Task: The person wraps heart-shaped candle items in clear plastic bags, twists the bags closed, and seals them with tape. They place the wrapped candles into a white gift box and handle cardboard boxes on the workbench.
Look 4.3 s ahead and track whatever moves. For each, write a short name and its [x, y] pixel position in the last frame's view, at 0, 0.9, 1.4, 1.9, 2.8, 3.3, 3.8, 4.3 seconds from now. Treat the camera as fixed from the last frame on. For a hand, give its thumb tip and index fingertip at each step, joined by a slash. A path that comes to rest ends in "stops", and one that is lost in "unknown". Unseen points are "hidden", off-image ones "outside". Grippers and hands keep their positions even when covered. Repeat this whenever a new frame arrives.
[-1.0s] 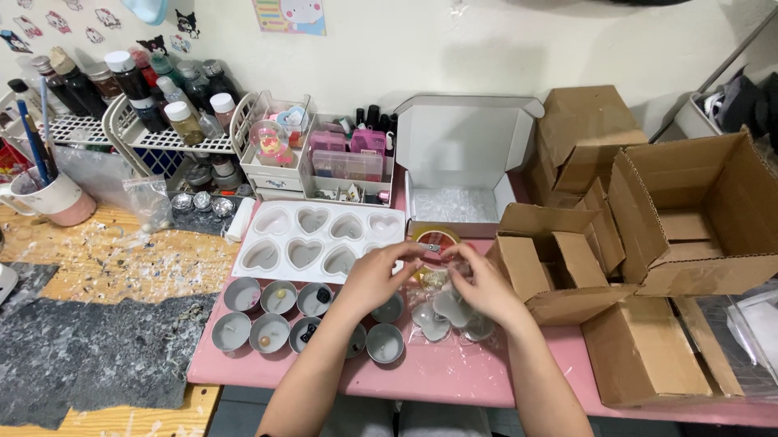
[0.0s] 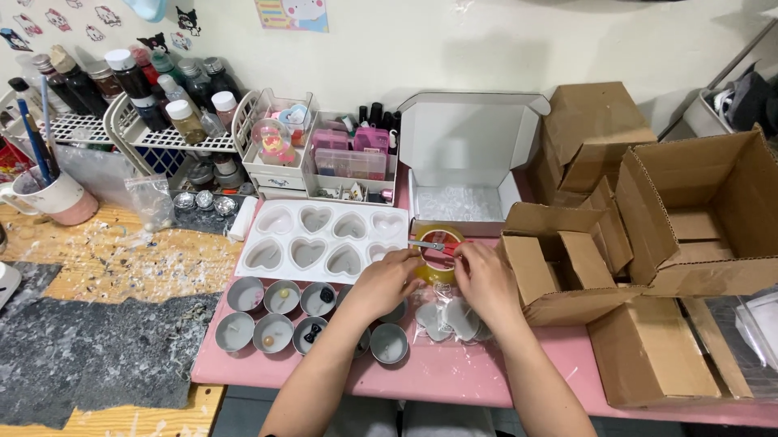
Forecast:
clear plastic bag: hidden [452, 205] [441, 193] [429, 254] [437, 255] [441, 263] [435, 268] [434, 270]
left hand: [420, 284]/[421, 263] [420, 295]/[416, 267] [422, 292]/[415, 265] [414, 250]/[412, 237] [424, 261]/[418, 259] [436, 273]/[443, 243] [432, 262]/[438, 246] [431, 260]/[436, 249]
right hand: [457, 262]/[458, 255] [438, 213]/[448, 203] [447, 188]/[454, 183] [440, 255]/[448, 244] [449, 255]/[470, 230] [450, 261]/[446, 247] [444, 266]/[443, 252] [441, 267]/[438, 257]

